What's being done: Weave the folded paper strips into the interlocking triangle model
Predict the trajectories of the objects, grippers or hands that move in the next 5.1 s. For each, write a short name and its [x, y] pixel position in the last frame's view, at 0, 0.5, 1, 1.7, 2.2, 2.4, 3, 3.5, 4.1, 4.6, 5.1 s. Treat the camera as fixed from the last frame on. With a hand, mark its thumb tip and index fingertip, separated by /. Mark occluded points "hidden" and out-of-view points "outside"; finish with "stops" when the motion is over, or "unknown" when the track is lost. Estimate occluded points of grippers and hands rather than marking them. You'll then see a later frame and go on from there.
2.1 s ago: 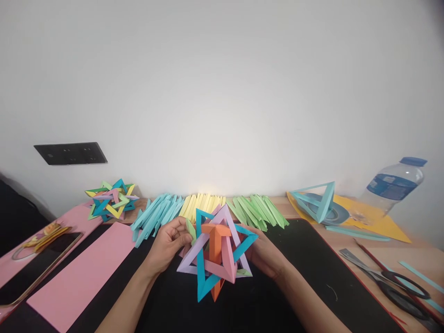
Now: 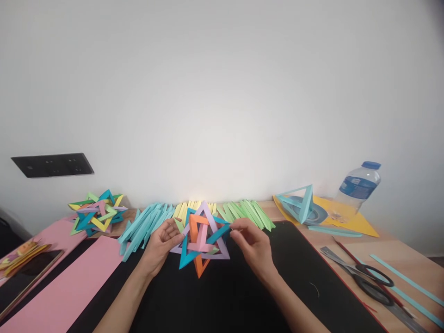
multicolored interlocking triangle paper model: [201, 238] [204, 249] [201, 257] [205, 277] [200, 279] [202, 279] [199, 249] [191, 234] [193, 234] [195, 237] [199, 238]
folded green paper strip: hidden hidden [240, 223] [242, 197] [242, 230] [224, 226] [223, 212] [222, 214] [223, 224] [211, 230] [199, 236]
left hand: [185, 233]/[182, 222] [185, 243]/[183, 234] [184, 245]/[184, 240] [184, 264]/[186, 257] [176, 280]/[174, 264] [179, 277]/[175, 269] [182, 250]/[175, 245] [177, 232]/[170, 235] [179, 232]/[171, 237] [182, 233]/[176, 238] [185, 233]/[181, 234]
right hand: [230, 231]/[230, 229] [251, 215]/[250, 218] [236, 221]/[238, 227] [248, 218]/[249, 216] [245, 218]/[243, 217] [243, 220]/[241, 219] [242, 223]/[241, 218] [244, 219]/[243, 216] [246, 221]/[241, 220] [233, 229]/[231, 230] [227, 236]/[220, 236]

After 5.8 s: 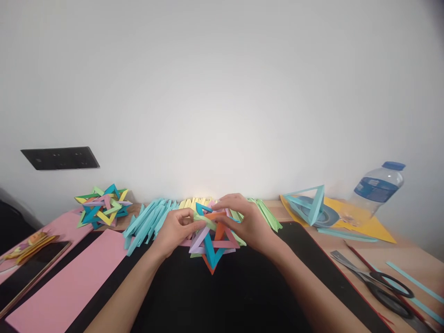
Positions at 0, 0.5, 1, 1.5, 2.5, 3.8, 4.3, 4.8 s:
multicolored interlocking triangle paper model: [212, 237] [218, 236] [221, 230] [219, 234] [219, 235] [218, 237] stops
folded green paper strip: [219, 228] [217, 216] [223, 216] [225, 222] [225, 223] [224, 225] stops
left hand: [208, 222]/[197, 229] [215, 222]/[206, 227] [216, 217]/[213, 223] [217, 213]/[214, 217] [217, 215]/[212, 215] [216, 212]/[213, 224] [219, 214]/[211, 213] [219, 215]/[209, 214]
right hand: [217, 217]/[211, 211] [216, 220]/[215, 216] [220, 215]/[220, 215] [219, 212]/[218, 217] [220, 214]/[218, 217] [221, 216]/[217, 214] [219, 217]/[210, 212] [219, 216]/[210, 213]

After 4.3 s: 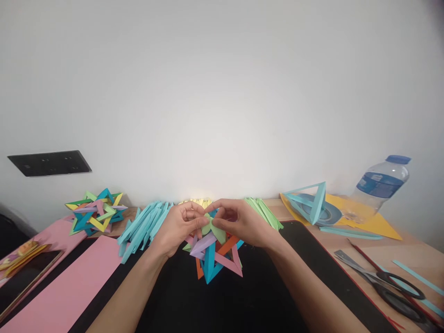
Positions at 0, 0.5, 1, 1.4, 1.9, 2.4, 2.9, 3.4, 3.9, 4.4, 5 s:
multicolored interlocking triangle paper model: [213, 246] [213, 246] [214, 247] [215, 246] [215, 246] [214, 246] [213, 243] [208, 245] [195, 235] [189, 229] [197, 233]
left hand: [214, 218]/[206, 217] [214, 219]/[203, 218] [214, 221]/[203, 218] [215, 220]/[204, 218] [215, 220]/[207, 218] [211, 218]/[213, 222] [209, 215]/[211, 223] [206, 214]/[202, 220] [194, 206]/[186, 213] [183, 202]/[173, 211] [186, 204]/[180, 210]
right hand: [215, 221]/[205, 216] [214, 220]/[205, 217] [215, 220]/[207, 217] [214, 222]/[213, 214] [212, 220]/[216, 225] [213, 218]/[214, 223] [217, 218]/[215, 221] [209, 215]/[209, 216] [225, 211]/[222, 211] [232, 237]/[229, 223] [222, 220]/[222, 219]

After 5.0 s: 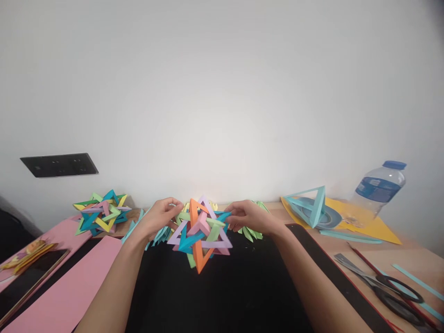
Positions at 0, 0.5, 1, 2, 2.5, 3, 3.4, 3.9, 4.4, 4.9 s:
multicolored interlocking triangle paper model: [200, 233] [220, 239] [221, 246] [218, 243] [213, 242] stops
left hand: [190, 205]/[184, 211] [194, 225]/[193, 229] [217, 237]/[226, 217] [219, 228]/[220, 211] [216, 223]/[218, 213] [215, 225]/[213, 219] [214, 223]/[209, 220] [216, 221]/[209, 219] [216, 221]/[211, 218] [218, 219]/[213, 217]
right hand: [225, 221]/[224, 221] [231, 209]/[230, 211] [225, 213]/[221, 210] [221, 223]/[221, 224] [215, 227]/[218, 226] [214, 225]/[221, 231] [217, 223]/[220, 228] stops

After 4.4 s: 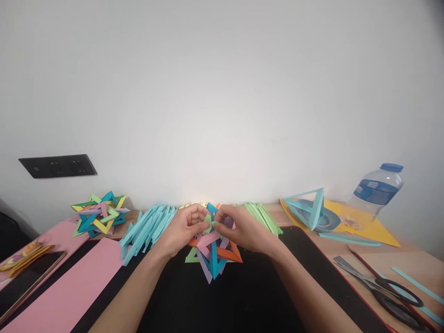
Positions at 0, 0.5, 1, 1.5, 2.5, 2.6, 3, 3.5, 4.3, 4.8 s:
left hand: [215, 223]/[210, 220] [217, 221]/[212, 219] [217, 223]/[211, 219] [215, 221]/[209, 217] [212, 221]/[208, 216] [213, 221]/[208, 217] [212, 223]/[207, 218] [212, 221]/[206, 219] [211, 222]/[208, 225] [212, 222]/[215, 230]
right hand: [217, 225]/[220, 229] [216, 225]/[218, 229] [219, 224]/[217, 221] [219, 222]/[203, 217] [216, 219]/[201, 214] [216, 219]/[202, 215] [214, 219]/[205, 211] [212, 219]/[211, 222] [212, 218]/[215, 226] [209, 218]/[214, 222]

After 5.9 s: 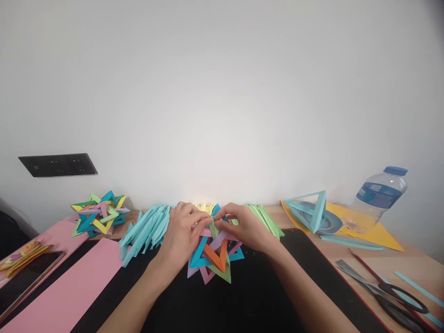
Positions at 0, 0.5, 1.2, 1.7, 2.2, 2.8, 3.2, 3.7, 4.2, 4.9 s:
multicolored interlocking triangle paper model: [214, 247] [214, 247] [209, 247] [203, 246] [205, 250] [203, 236] [202, 237] [209, 229] [215, 235] [215, 234]
folded green paper strip: hidden hidden [240, 215] [234, 191] [229, 179] [228, 205] [236, 212] [244, 222] [233, 229] [234, 228]
left hand: [210, 218]/[213, 221] [210, 223]/[207, 233] [202, 221]/[212, 222] [197, 221]/[200, 218] [194, 219]/[197, 217] [191, 215]/[191, 213] [192, 215]/[193, 211] [194, 215]/[195, 212] [199, 223]/[202, 218] [206, 227]/[203, 218]
right hand: [217, 221]/[215, 224] [233, 208]/[232, 217] [243, 226]/[239, 227] [239, 201]/[249, 204] [246, 195]/[245, 188] [246, 202]/[245, 200] [256, 216]/[254, 214] [269, 226]/[262, 226] [252, 229]/[245, 229] [256, 229]/[249, 227]

